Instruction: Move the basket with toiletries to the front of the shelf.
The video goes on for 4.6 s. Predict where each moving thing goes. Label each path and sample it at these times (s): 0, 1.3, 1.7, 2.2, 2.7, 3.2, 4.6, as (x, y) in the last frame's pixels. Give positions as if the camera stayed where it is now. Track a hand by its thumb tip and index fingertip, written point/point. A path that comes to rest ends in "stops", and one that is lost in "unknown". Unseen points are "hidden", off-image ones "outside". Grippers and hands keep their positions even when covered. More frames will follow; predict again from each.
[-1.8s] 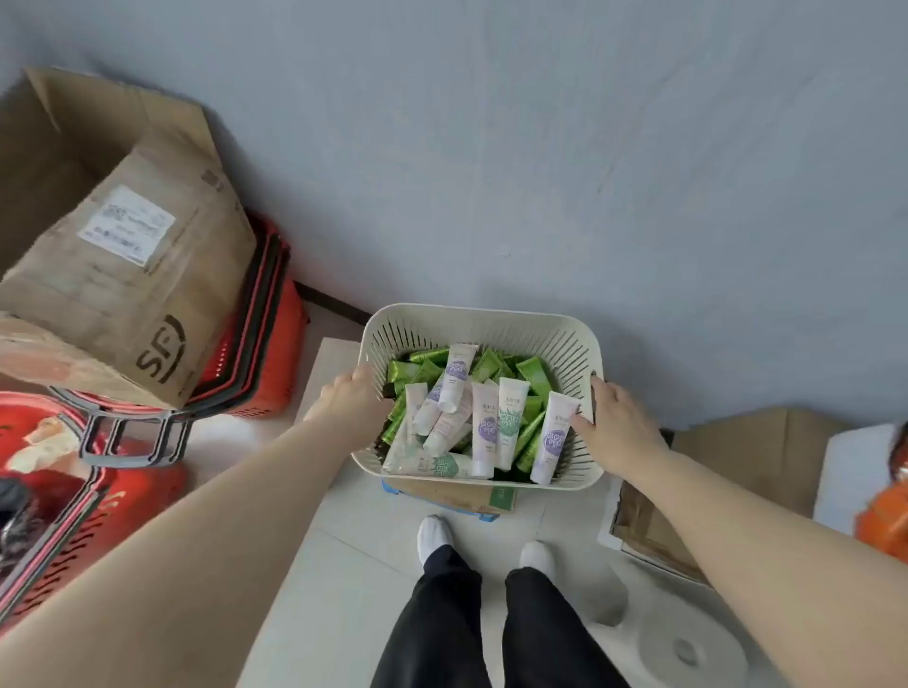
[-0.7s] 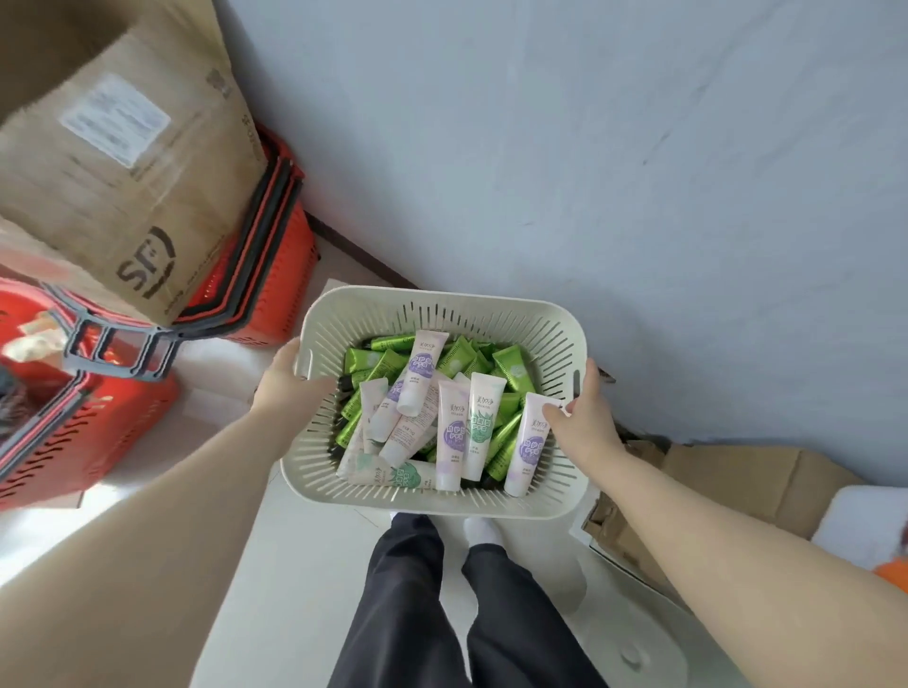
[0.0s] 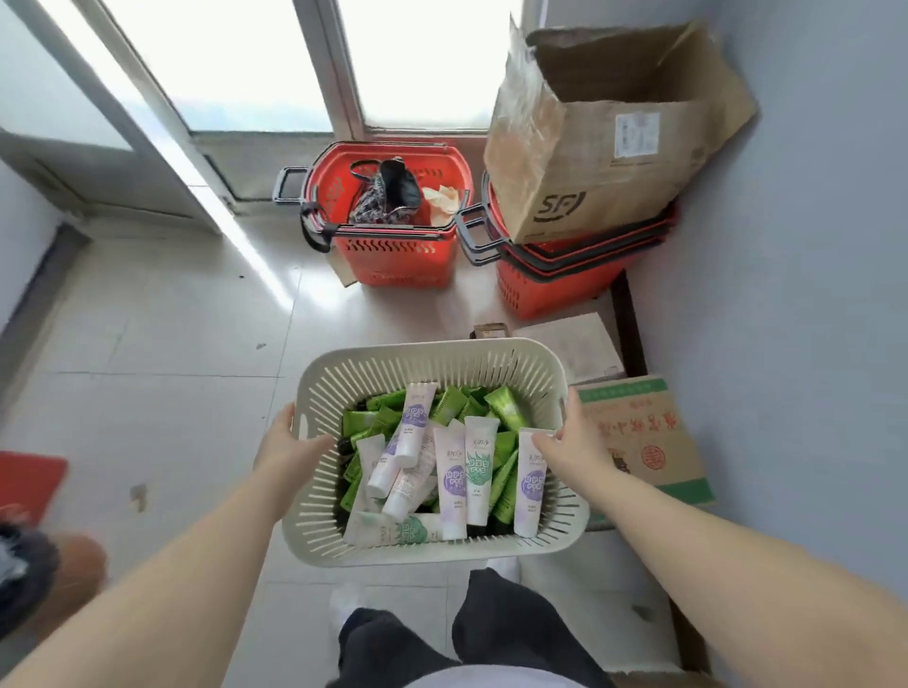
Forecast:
cream slotted plastic basket: (434, 451) outside outside outside outside outside outside
pale tube with purple label: (414, 423) outside outside outside outside outside outside
pale tube with purple label: (453, 481) outside outside outside outside outside outside
pale tube with purple label: (387, 465) outside outside outside outside outside outside
pale tube with purple label: (531, 482) outside outside outside outside outside outside
pale tube with purple label: (413, 482) outside outside outside outside outside outside
white tube with green label: (370, 458) outside outside outside outside outside outside
white tube with green label: (480, 470) outside outside outside outside outside outside
white tube with green label: (402, 529) outside outside outside outside outside outside
left hand: (327, 438)/(295, 402) outside outside outside unknown
right hand: (539, 433)/(562, 384) outside outside outside outside outside outside

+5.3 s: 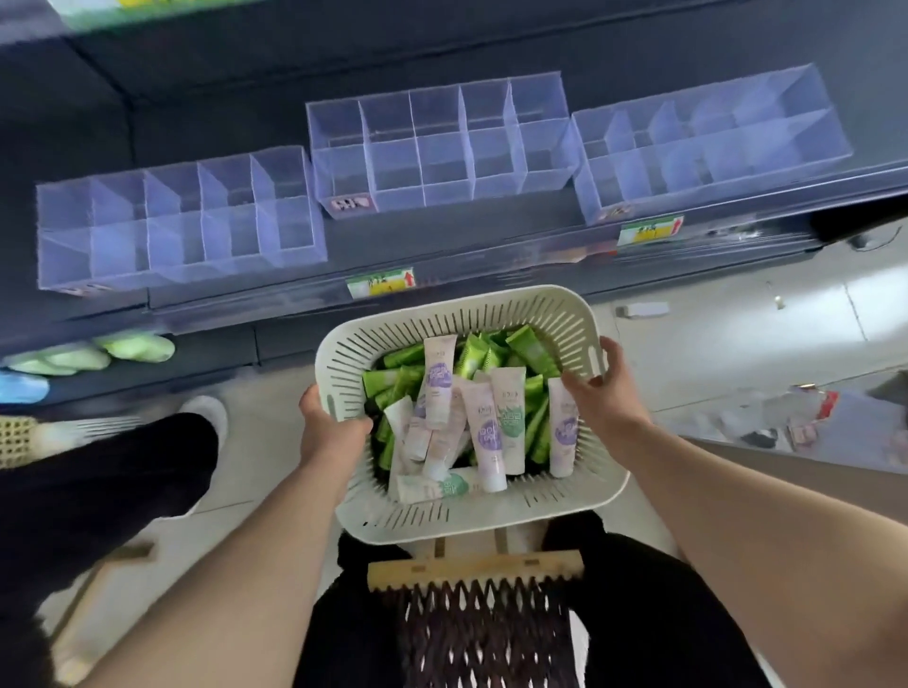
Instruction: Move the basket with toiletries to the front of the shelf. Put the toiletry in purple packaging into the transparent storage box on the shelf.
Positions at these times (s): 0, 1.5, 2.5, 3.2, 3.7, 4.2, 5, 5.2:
cream slotted plastic basket: (468, 416) (470, 379) stops
transparent divided storage box: (180, 221) (180, 221) (186, 224) (266, 232) (274, 233) stops
transparent divided storage box: (441, 145) (441, 145) (461, 161) (523, 172) stops
pale tube with purple label: (438, 380) (437, 356) (435, 359) (435, 359) (435, 359) (435, 359) (418, 357) (408, 353)
pale tube with purple label: (485, 434) (476, 403) stops
pale tube with purple label: (420, 427) (418, 403) (419, 392) stops
pale tube with purple label: (563, 427) (542, 421) (538, 406) stops
pale tube with purple label: (445, 443) (442, 414) (440, 404) stops
white tube with green label: (400, 426) (401, 382) stops
white tube with green label: (511, 420) (498, 397) stops
white tube with green label: (441, 485) (438, 443) stops
left hand: (364, 419)/(324, 385) (366, 380)/(381, 360) (318, 243)/(315, 225) (385, 276)/(410, 243) (385, 336)/(398, 327) (441, 341)/(439, 342) (434, 361)/(420, 345) (419, 355)/(408, 335)
right hand: (563, 373)/(593, 339) (508, 364)/(493, 336) (413, 238)/(422, 193) (472, 279)/(469, 246) (475, 309)/(462, 299) (522, 356)/(509, 347) (466, 386)/(465, 350) (458, 385)/(459, 355)

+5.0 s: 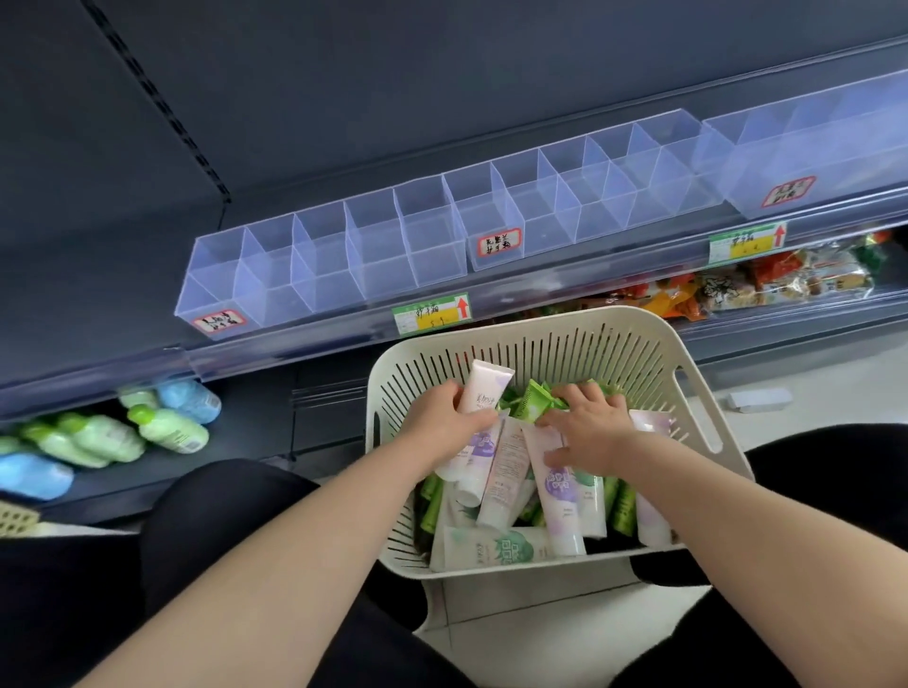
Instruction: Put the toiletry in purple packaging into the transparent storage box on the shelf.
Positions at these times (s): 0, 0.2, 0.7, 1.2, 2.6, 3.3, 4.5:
pale tube with purple label: (474, 414) (461, 403) (439, 368) (316, 173) (357, 182) (350, 188) (350, 188)
pale tube with purple label: (556, 487) (550, 482) (525, 389) (389, 146) (413, 170) (420, 162) (420, 162)
pale tube with purple label: (480, 457) (480, 457) (480, 457) (480, 457) (480, 457) (480, 457) (497, 465)
left hand: (495, 414)/(475, 398) (475, 401)/(461, 376) (419, 335)/(430, 316) (273, 146)/(284, 105) (321, 138)/(350, 91) (484, 389)/(495, 376) (532, 438)/(527, 413)
right hand: (538, 460)/(534, 416) (528, 450)/(527, 411) (526, 343)/(522, 329) (409, 120)/(394, 94) (439, 152)/(404, 96) (594, 397)/(555, 362) (627, 416)/(620, 380)

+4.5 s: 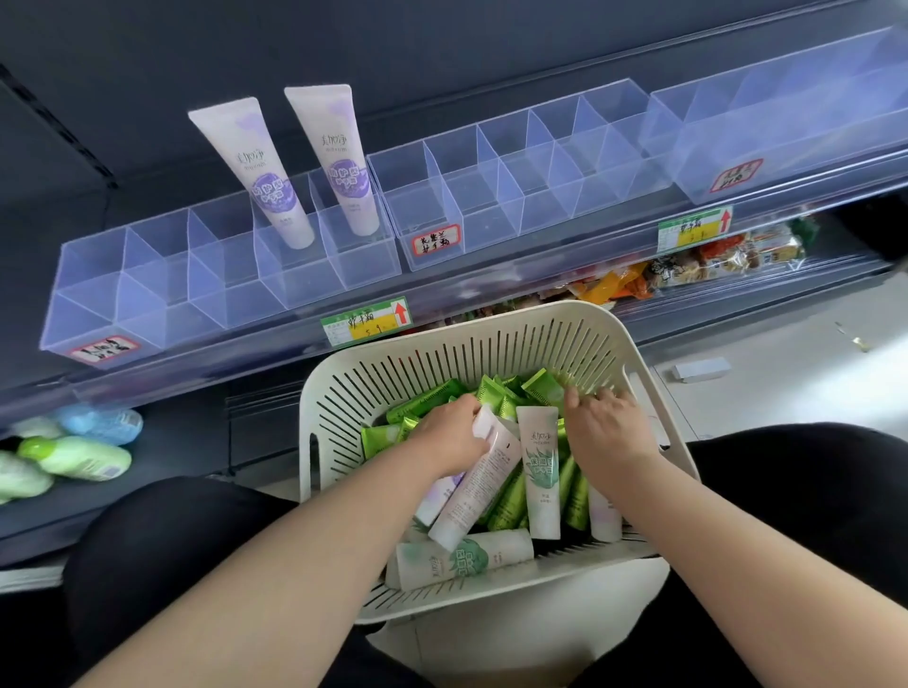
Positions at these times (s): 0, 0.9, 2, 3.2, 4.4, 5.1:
pale tube with purple label: (451, 475) (389, 375) (103, 212) (107, 222) stops
pale tube with purple label: (604, 499) (481, 387) (121, 149) (175, 180) stops
pale tube with purple label: (477, 487) (477, 487) (477, 487) (477, 487) (477, 487) (490, 520)
left hand: (486, 442)/(480, 413) (377, 335)/(383, 316) (49, 164)/(72, 131) (159, 220)/(181, 190) (435, 438)/(441, 410) (402, 444)/(417, 415)
right hand: (581, 415)/(572, 377) (477, 340)/(458, 335) (124, 82)/(83, 59) (308, 229)/(268, 202) (538, 461)/(519, 471) (503, 503)/(521, 441)

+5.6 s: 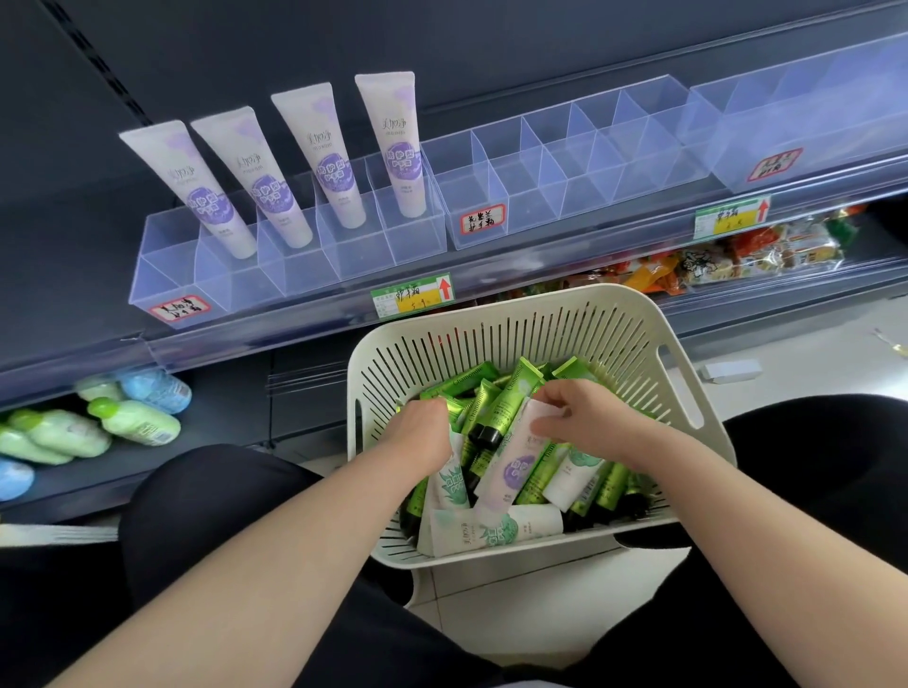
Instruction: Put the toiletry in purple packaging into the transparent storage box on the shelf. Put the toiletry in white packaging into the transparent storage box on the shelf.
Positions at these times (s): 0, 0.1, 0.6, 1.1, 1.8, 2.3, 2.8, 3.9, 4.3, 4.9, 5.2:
pale tube with purple label: (516, 460) (516, 444) (512, 382) (241, 258) (120, 201) (135, 204) (138, 192) stops
white tube with green label: (450, 475) (451, 470) (441, 411) (157, 279) (58, 228) (126, 239) (148, 244) stops
white tube with green label: (575, 474) (575, 474) (575, 474) (575, 474) (575, 474) (575, 474) (575, 474) (575, 474) (575, 474) (582, 443) (572, 423)
white tube with green label: (512, 449) (512, 449) (512, 449) (512, 449) (512, 449) (512, 449) (512, 449) (512, 449) (512, 449) (510, 458) (491, 450)
left hand: (430, 432)/(440, 415) (435, 432)/(440, 425) (425, 358)/(429, 369) (29, 197)/(65, 194) outside (27, 187)/(46, 180) (34, 185)/(57, 146) (451, 404)/(466, 383) (513, 420)/(547, 398) (517, 422)/(541, 397) (500, 411)/(501, 401)
right hand: (534, 424)/(532, 421) (532, 403)/(528, 404) (513, 339)/(492, 329) (235, 188)/(204, 174) (114, 134)/(81, 140) (134, 125)/(105, 128) (233, 200)/(190, 195) (572, 397)/(551, 384) (600, 419)/(600, 400) (588, 405)/(573, 376) (570, 384)/(560, 375)

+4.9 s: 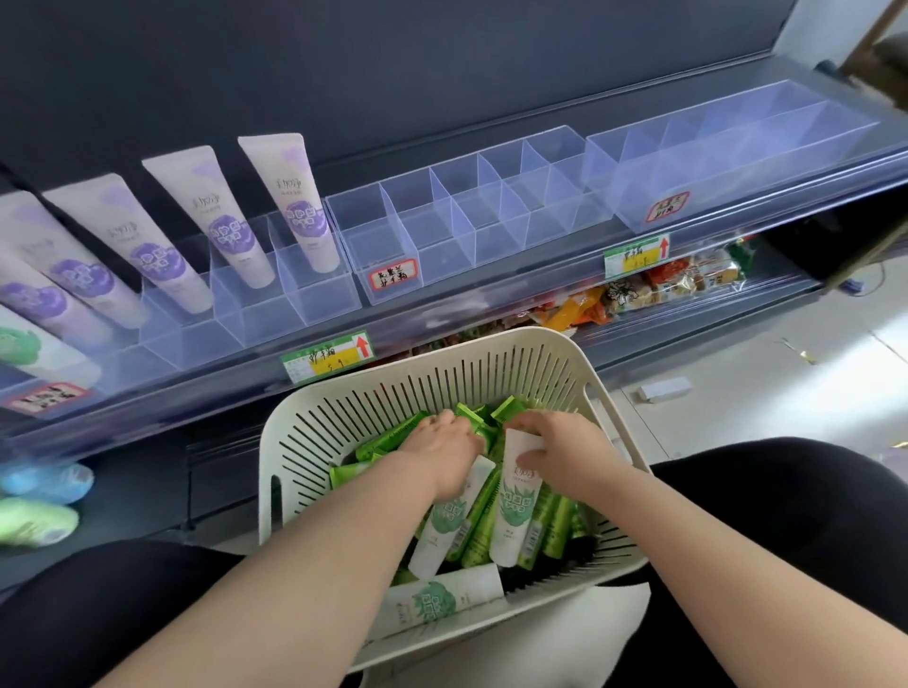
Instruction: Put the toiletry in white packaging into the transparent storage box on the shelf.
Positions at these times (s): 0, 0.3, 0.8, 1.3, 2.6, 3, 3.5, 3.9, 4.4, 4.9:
white tube with green label: (516, 496) (503, 478) (346, 390) (67, 247) (137, 272) stops
white tube with green label: (450, 516) (424, 515) (215, 392) (9, 286) (64, 296) stops
white tube with green label: (433, 600) (433, 600) (433, 600) (433, 600) (433, 600) (433, 600) (433, 600) (447, 544) (458, 507) (435, 477)
white tube with green label: (369, 560) (369, 560) (369, 560) (369, 560) (369, 560) (369, 560) (369, 560) (368, 577) (372, 578) (352, 517)
left hand: (454, 475)/(477, 445) (431, 471)/(432, 458) (158, 318)/(181, 325) outside (150, 294)/(165, 238) (359, 454)/(390, 423) (353, 474)/(370, 433) (352, 506)/(387, 468) (352, 499)/(374, 494) (360, 461)/(353, 464)
right hand: (521, 454)/(505, 423) (499, 437)/(489, 427) (345, 331)/(327, 311) (79, 167)/(35, 151) (252, 291)/(217, 259) (453, 485)/(435, 475) (409, 605)/(398, 572) (435, 524)/(452, 510) (445, 479)/(435, 453) (428, 426)/(424, 407)

